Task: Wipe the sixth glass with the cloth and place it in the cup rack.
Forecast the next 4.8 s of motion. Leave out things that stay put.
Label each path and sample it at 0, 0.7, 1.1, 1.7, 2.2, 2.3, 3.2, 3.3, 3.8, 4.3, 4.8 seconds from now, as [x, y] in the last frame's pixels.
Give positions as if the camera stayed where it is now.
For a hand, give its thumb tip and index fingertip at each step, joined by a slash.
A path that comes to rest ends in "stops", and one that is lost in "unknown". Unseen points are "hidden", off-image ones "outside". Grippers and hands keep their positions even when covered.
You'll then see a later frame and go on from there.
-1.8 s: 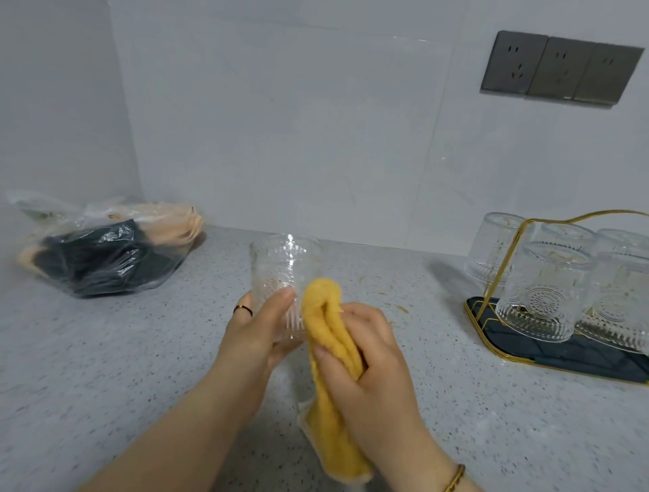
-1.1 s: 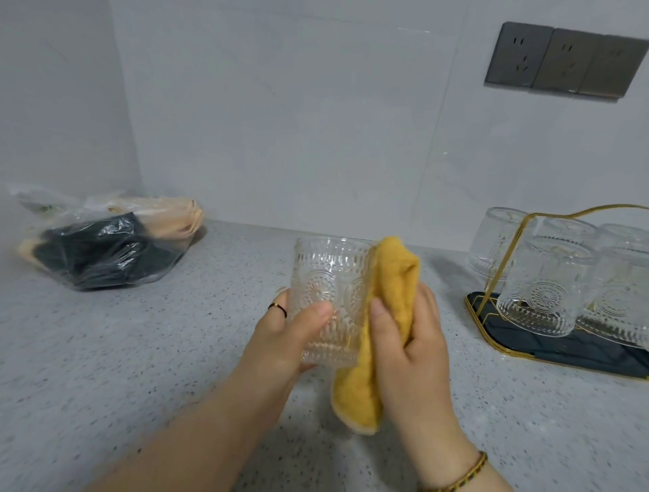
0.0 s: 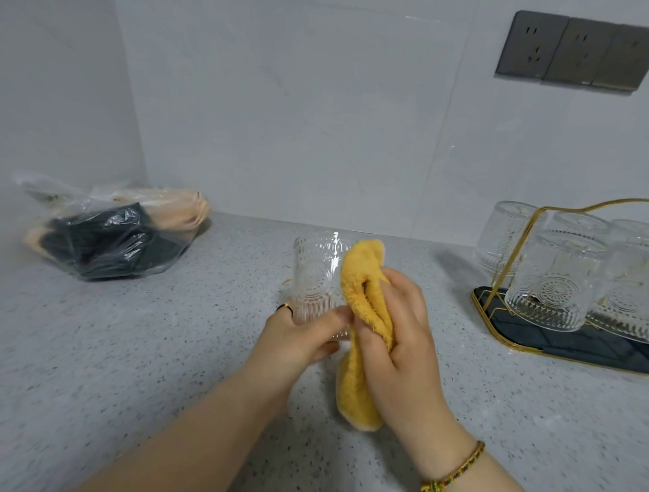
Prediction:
clear embossed drinking glass: [323, 285] [354, 292] [337, 286] [344, 285] [343, 277] [334, 282] [346, 280] [324, 266] [342, 278] [350, 280] [333, 285]
yellow cloth with white trim: [364, 330] [402, 323] [379, 328] [394, 325] [379, 334] [366, 337] [387, 338] [364, 361] [379, 349] [380, 343] [375, 323]
left hand: [359, 313]/[346, 299] [362, 325]/[369, 309] [353, 316]/[357, 304] [350, 316]/[359, 297] [328, 284]/[336, 283] [345, 280]/[340, 287] [349, 312]/[357, 290] [333, 296]/[337, 282] [346, 311]/[350, 287] [350, 309]/[346, 287] [358, 302]/[354, 305]
right hand: [357, 313]/[351, 273] [395, 277]/[399, 270] [362, 305]/[367, 270] [380, 291]/[383, 264] [366, 308]/[373, 280] [356, 316]/[363, 276] [377, 287]/[383, 283] [352, 306]/[353, 305] [373, 294]/[372, 288] [378, 287]/[376, 273] [356, 309]/[359, 269]

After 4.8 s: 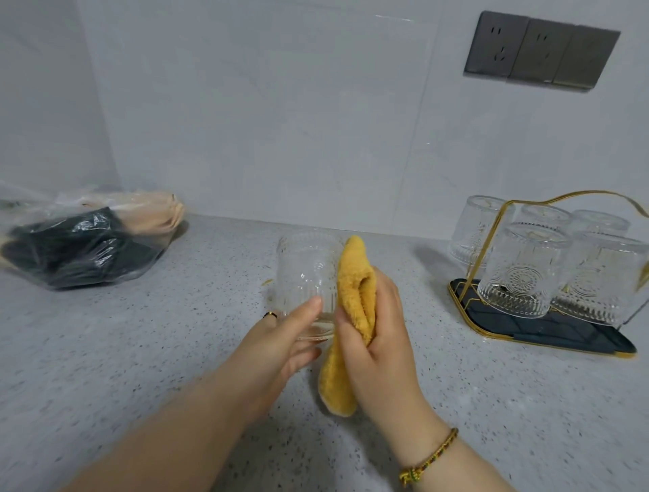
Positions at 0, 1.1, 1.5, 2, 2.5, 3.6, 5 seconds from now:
clear embossed drinking glass: [309, 284] [296, 263] [327, 284] [320, 274] [329, 297] [319, 288] [321, 291]
yellow cloth with white trim: [350, 320] [346, 358] [366, 340] [349, 336] [373, 328] [357, 345] [369, 327]
left hand: [333, 300]/[332, 303] [305, 305]/[320, 295] [331, 329]/[340, 309] [314, 298]/[308, 282] [343, 337]/[347, 310] [325, 318]/[346, 303] [329, 324]/[328, 290]
right hand: [332, 306]/[334, 267] [332, 306]/[333, 321] [374, 279]/[358, 275] [343, 303]/[348, 282] [366, 280]/[371, 280] [352, 289]/[356, 288] [361, 276]/[365, 288]

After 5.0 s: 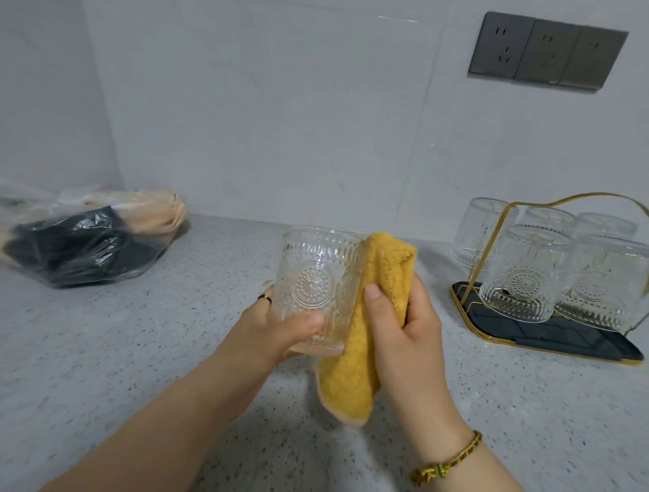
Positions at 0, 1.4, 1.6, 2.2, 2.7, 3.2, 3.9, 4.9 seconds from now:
clear embossed drinking glass: [317, 291] [329, 339] [329, 336] [314, 318] [323, 336] [321, 318] [319, 324] [302, 330]
yellow cloth with white trim: [365, 329] [395, 364] [392, 358] [381, 309] [354, 337] [345, 319] [338, 327] [317, 333]
left hand: [323, 325]/[326, 291] [330, 403]/[328, 302] [325, 395]/[325, 300] [303, 368]/[316, 292] [314, 358]/[322, 311] [310, 315]/[312, 285] [304, 303]/[319, 302] [300, 289]/[316, 306]
right hand: [358, 277]/[361, 289] [364, 325]/[360, 343] [358, 311]/[355, 316] [384, 306]/[402, 266] [332, 357]/[347, 251] [323, 331]/[343, 265] [320, 331]/[346, 259] [295, 361]/[319, 266]

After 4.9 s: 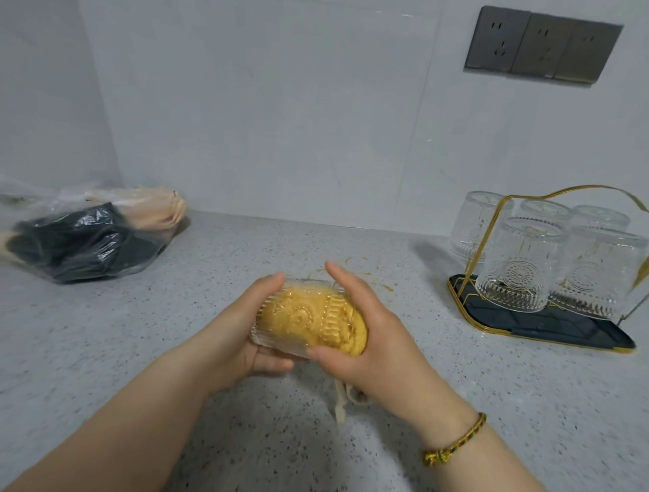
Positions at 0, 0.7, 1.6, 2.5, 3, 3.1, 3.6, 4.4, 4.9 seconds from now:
clear embossed drinking glass: [302, 320] [316, 304] [302, 311] [305, 303] [269, 260] [267, 254] [313, 285] [271, 262] [274, 258]
yellow cloth with white trim: [317, 323] [335, 310] [317, 316] [320, 311] [368, 288] [367, 294] [386, 282] [319, 338] [335, 322]
left hand: [300, 280]/[315, 298] [297, 275]/[312, 293] [295, 282]/[310, 286] [293, 275]/[307, 284] [248, 255]/[258, 251] [251, 252]/[252, 250] [308, 301]/[316, 297] [312, 300]/[287, 260] [318, 300]/[296, 273]
right hand: [296, 350]/[319, 257] [312, 314]/[352, 241] [284, 349]/[301, 267] [293, 343]/[329, 249] [379, 274]/[391, 253] [378, 281]/[383, 267] [390, 273]/[400, 257] [317, 316]/[314, 297] [336, 306]/[335, 301]

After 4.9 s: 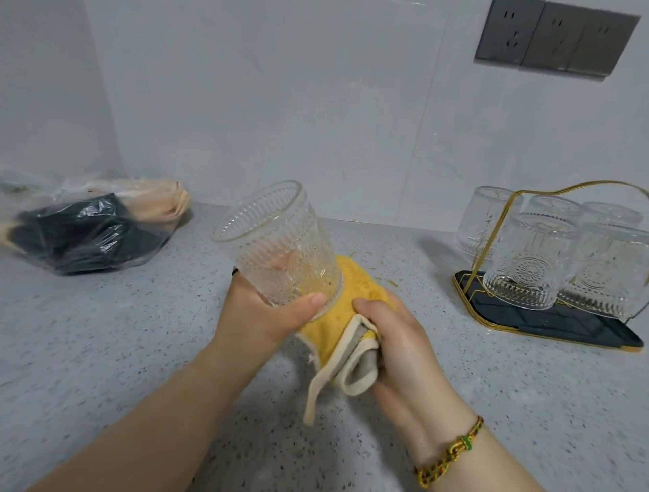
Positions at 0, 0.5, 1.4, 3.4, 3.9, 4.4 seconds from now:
clear embossed drinking glass: [281, 252] [278, 249] [332, 305] [323, 312] stops
yellow cloth with white trim: [343, 318] [352, 312] [389, 273] [375, 309] stops
left hand: [325, 295]/[304, 267] [331, 295]/[299, 257] [328, 350]/[329, 262] [292, 255]/[322, 299] [281, 251]/[311, 282] [286, 257]/[318, 286]
right hand: [343, 301]/[343, 296] [355, 295]/[355, 296] [383, 281]/[398, 258] [358, 283]/[374, 274] [351, 286]/[363, 281] [352, 284]/[368, 276]

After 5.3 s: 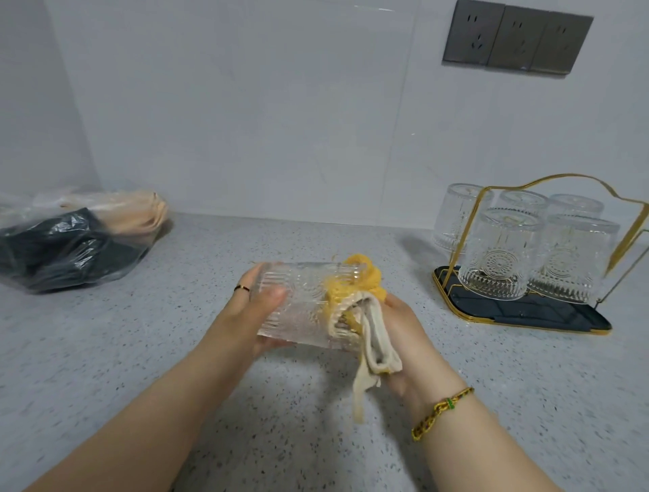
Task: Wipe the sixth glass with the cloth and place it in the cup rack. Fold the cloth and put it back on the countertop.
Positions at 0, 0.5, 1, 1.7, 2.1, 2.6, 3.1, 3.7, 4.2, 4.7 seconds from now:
clear embossed drinking glass: [309, 304] [305, 309] [303, 314] [380, 283] [633, 171] outside [636, 267] outside outside hidden
yellow cloth with white trim: [357, 309] [352, 310] [351, 307] [588, 346] outside outside outside [643, 383] [485, 329] [81, 362]
left hand: [282, 283]/[289, 270] [278, 276]/[301, 281] [278, 279]/[297, 285] [390, 256]/[365, 234] outside/[591, 102] outside outside outside [527, 279]/[494, 318] [93, 236]/[96, 289]
right hand: [347, 285]/[352, 291] [338, 287]/[348, 288] [338, 287]/[347, 275] [583, 319]/[586, 299] outside outside/[642, 339] outside/[638, 339] [631, 363]/outside [467, 349]/[480, 276] [109, 265]/[150, 212]

